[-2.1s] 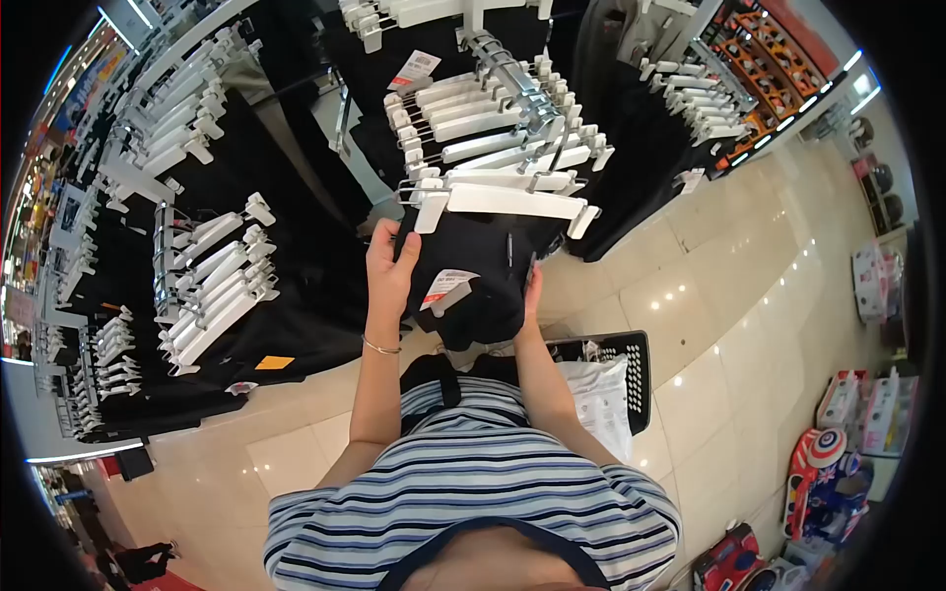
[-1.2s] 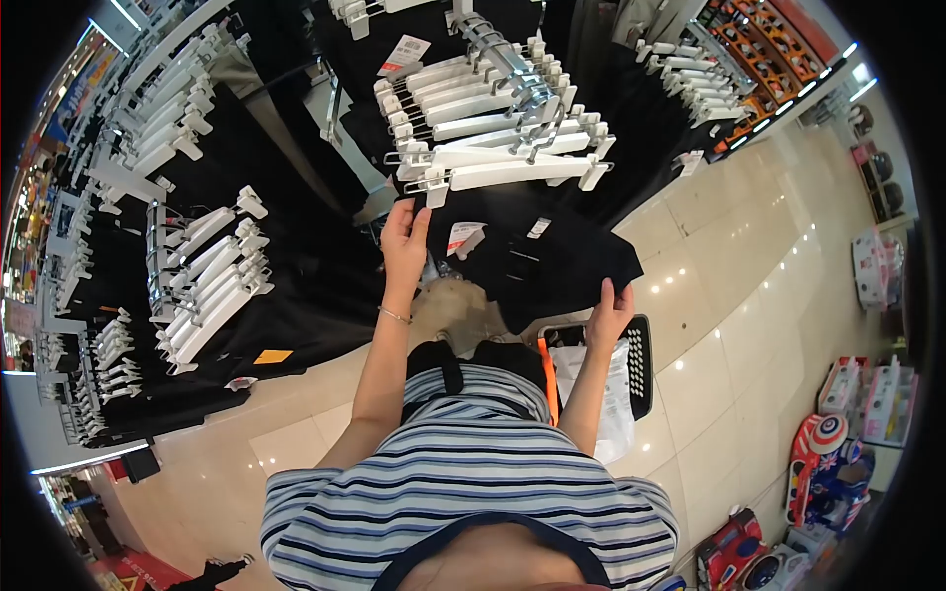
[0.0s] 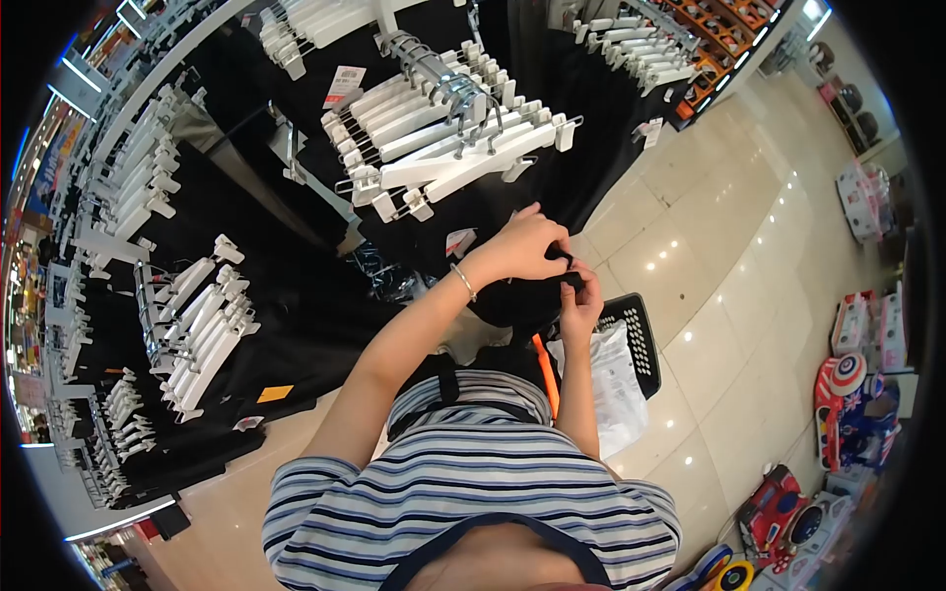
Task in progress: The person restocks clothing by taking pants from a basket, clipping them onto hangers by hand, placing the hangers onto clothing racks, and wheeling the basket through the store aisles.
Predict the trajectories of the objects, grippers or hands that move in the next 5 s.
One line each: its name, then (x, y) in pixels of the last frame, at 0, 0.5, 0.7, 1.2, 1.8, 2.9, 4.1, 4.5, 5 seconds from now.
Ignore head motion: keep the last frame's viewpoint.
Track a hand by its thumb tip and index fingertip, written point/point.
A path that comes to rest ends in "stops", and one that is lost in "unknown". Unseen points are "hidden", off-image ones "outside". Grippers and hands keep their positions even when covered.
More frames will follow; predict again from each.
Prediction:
black pants: (510, 293) (527, 302) (546, 294) (563, 258) (557, 241) (560, 217) (553, 227) stops
left hand: (560, 264)/(558, 254) (578, 266)/(586, 257) (574, 266)/(571, 247) (586, 110)/(568, 95) (602, 154)/(581, 145) (591, 143)/(577, 135) (591, 147)/(579, 150) stops
right hand: (561, 281)/(568, 272) (581, 278)/(586, 272) (604, 267)/(607, 261) (630, 226)/(632, 212) (609, 190)/(607, 185) (608, 171)/(606, 167) (602, 177)/(605, 171) (607, 174)/(611, 166) (606, 180)/(608, 174)

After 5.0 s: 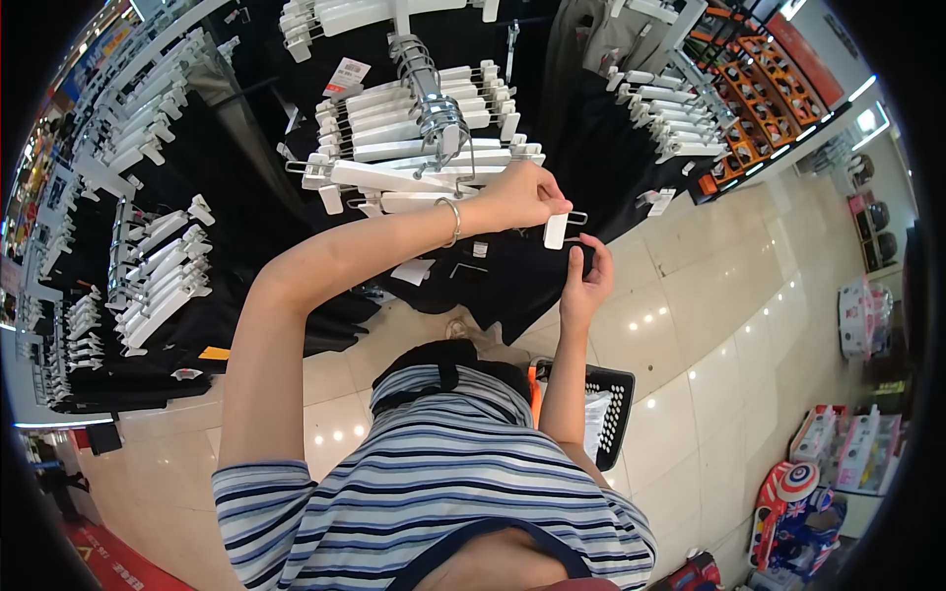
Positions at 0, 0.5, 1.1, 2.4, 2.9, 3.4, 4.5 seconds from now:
black pants: (500, 278) (492, 284) (497, 290) (444, 254) (447, 250) (448, 250) (439, 255)
white clip hanger: (446, 201) (449, 200) (452, 200) (465, 208) (473, 208) (470, 208) (464, 212)
left hand: (566, 210)/(554, 206) (562, 212)/(554, 210) (566, 212)/(559, 208) (544, 270)/(535, 248) (544, 263)/(545, 252) (546, 261)/(546, 249) (540, 252)/(533, 240)
right hand: (579, 245)/(583, 239) (551, 259)/(566, 248) (570, 243)/(572, 245) (558, 227)/(558, 226) (573, 220)/(567, 209) (559, 206)/(559, 198) (557, 212)/(555, 208)

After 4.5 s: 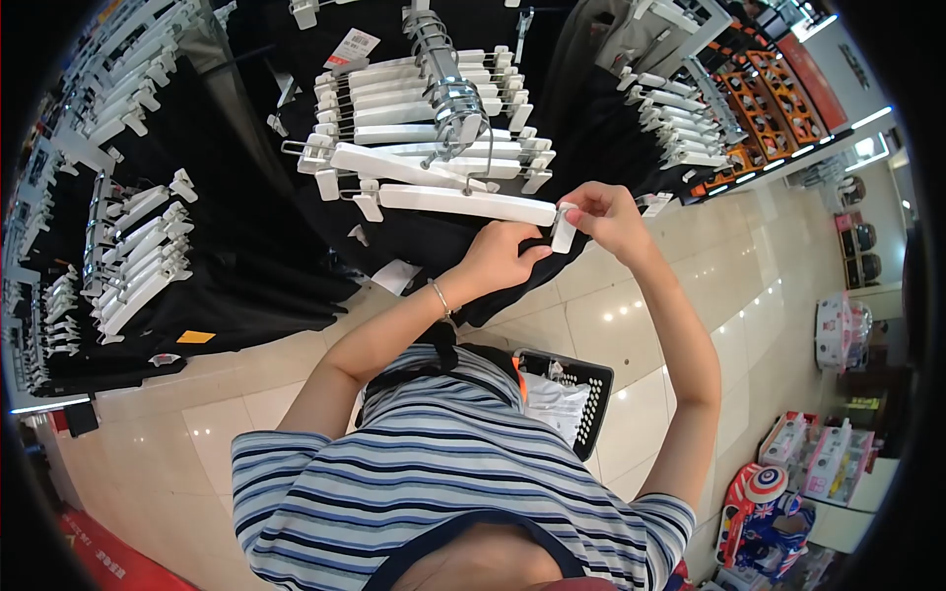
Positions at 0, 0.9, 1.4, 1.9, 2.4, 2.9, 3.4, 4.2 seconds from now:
black pants: (440, 248) (495, 278) (500, 275) (454, 249) (426, 248) (422, 270) (403, 260) (413, 246)
white clip hanger: (466, 202) (450, 199) (450, 199) (450, 187) (437, 191) (426, 211) (424, 206) (428, 192)
white clip hanger: (402, 170) (402, 170) (402, 170) (402, 170) (402, 170) (402, 170) (416, 179) (536, 183)
left hand: (547, 253)/(540, 239) (574, 224)/(572, 201) (574, 220)/(571, 206) (340, 217)/(327, 206) (359, 213)/(316, 196) (342, 225)/(322, 216) (348, 214)/(334, 199) (352, 205)/(337, 194)
right hand: (567, 213)/(565, 208) (559, 241)/(562, 238) (591, 231)/(587, 232) (567, 224)/(575, 205) (559, 210)/(551, 208) (557, 206)/(543, 200) (511, 218)/(501, 193) (614, 213)/(598, 213)

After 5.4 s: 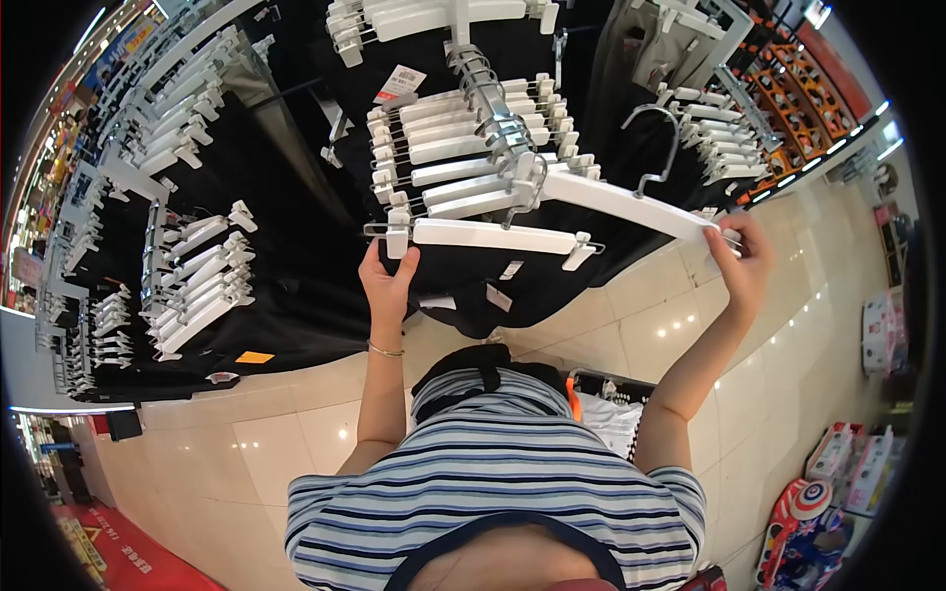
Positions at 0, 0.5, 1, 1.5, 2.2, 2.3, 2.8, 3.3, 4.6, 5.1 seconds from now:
black pants: (476, 288) (475, 282) (478, 266) (479, 288) (523, 263) stops
white clip hanger: (494, 236) (491, 226) (489, 207) (486, 214) (489, 202) (489, 202) hidden hidden hidden hidden
white clip hanger: (624, 204) (643, 244) (671, 284) (495, 246) (487, 227) (490, 227) (521, 213) stops
white plastic bag: (609, 424) (609, 424) (609, 424) (609, 424) (609, 424) (609, 424) (609, 424) (652, 446) (672, 399) (638, 416)
left hand: (416, 247)/(405, 236) (417, 239)/(402, 233) (418, 221)/(412, 229) (424, 241)/(415, 235) (422, 221)/(414, 228) (423, 233)/(412, 235) (503, 329)/(502, 329) (600, 391)/(598, 386) (607, 419)/(617, 415) (568, 417)/(568, 415)
right hand: (706, 229)/(719, 232) (704, 257)/(711, 261) (734, 306)/(735, 300) (571, 240)/(578, 238) (562, 228)/(568, 219) (560, 230)/(568, 217) (637, 379)/(638, 380) (575, 456)/(606, 457) (602, 417)/(616, 409) (613, 427)/(615, 432)

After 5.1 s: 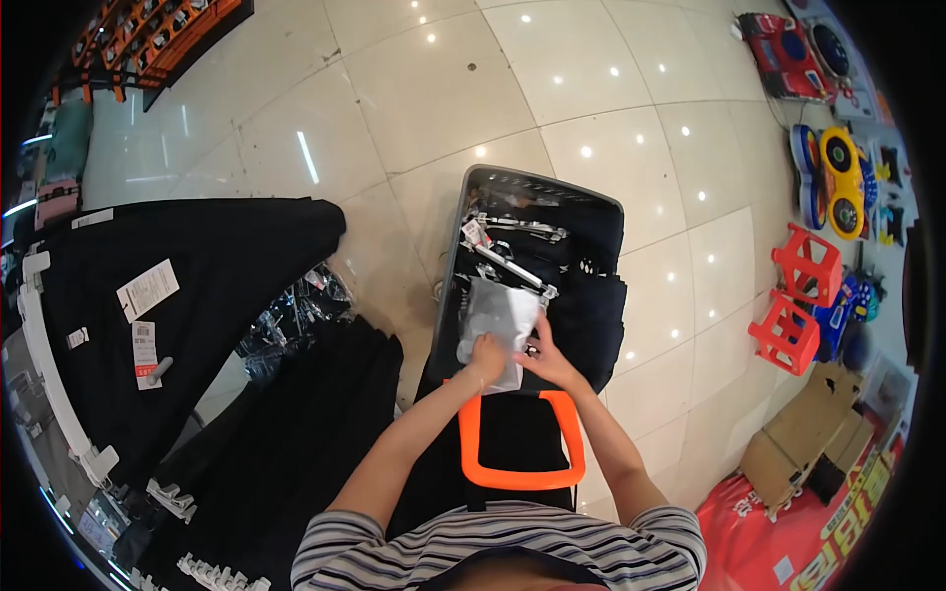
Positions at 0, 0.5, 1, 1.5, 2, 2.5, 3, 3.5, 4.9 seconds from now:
white plastic bag: (498, 328) (481, 291) (340, 290) stops
wheeled basket with orange handle: (532, 281) (546, 280) (552, 288) (536, 267) (417, 166) (299, 100) (204, 70) (145, 93) (102, 272)
left hand: (500, 361)/(499, 350) (482, 314)/(473, 304) (519, 462)/(491, 465) (507, 421)/(494, 431) (416, 307)/(415, 325) (322, 165)/(338, 191) (216, 73)/(231, 88) (144, 83)/(158, 86) (89, 253)/(97, 245)
right hand: (515, 354)/(530, 315) (555, 471)/(546, 441) (528, 488)/(534, 465) (544, 463)/(550, 434) (470, 365)/(471, 329) (375, 163)/(360, 153) (245, 35)/(236, 44) (160, 51)/(155, 55) (86, 234)/(86, 238)

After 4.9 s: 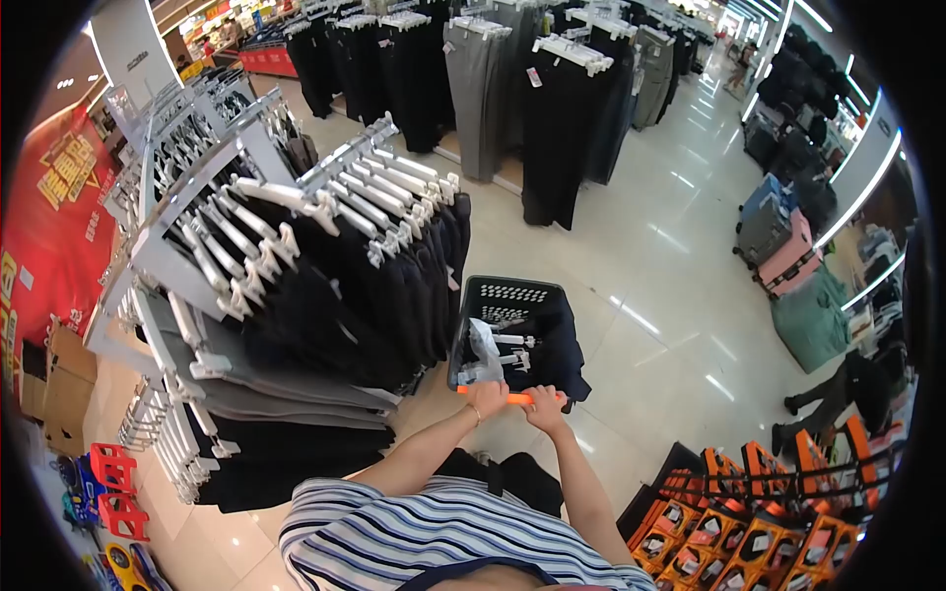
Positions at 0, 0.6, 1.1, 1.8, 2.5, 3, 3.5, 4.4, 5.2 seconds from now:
wheeled basket with orange handle: (514, 337) (500, 255) (473, 211) (434, 177) (404, 148) (377, 132) (356, 121) (329, 106) (315, 97)
left hand: (505, 382)/(496, 395) (502, 291)/(498, 307) (475, 243)/(473, 258) (441, 201)/(440, 213) (408, 168)/(409, 179) (378, 148)/(379, 157) (355, 134)/(355, 142) (327, 115)/(327, 121) (312, 104)/(312, 110)
right hand: (521, 406)/(525, 396) (523, 302)/(522, 295) (495, 247)/(495, 242) (457, 199)/(456, 196) (423, 165)/(422, 165) (390, 146)/(391, 146) (365, 131)/(365, 130) (335, 112)/(336, 112) (318, 102)/(319, 102)

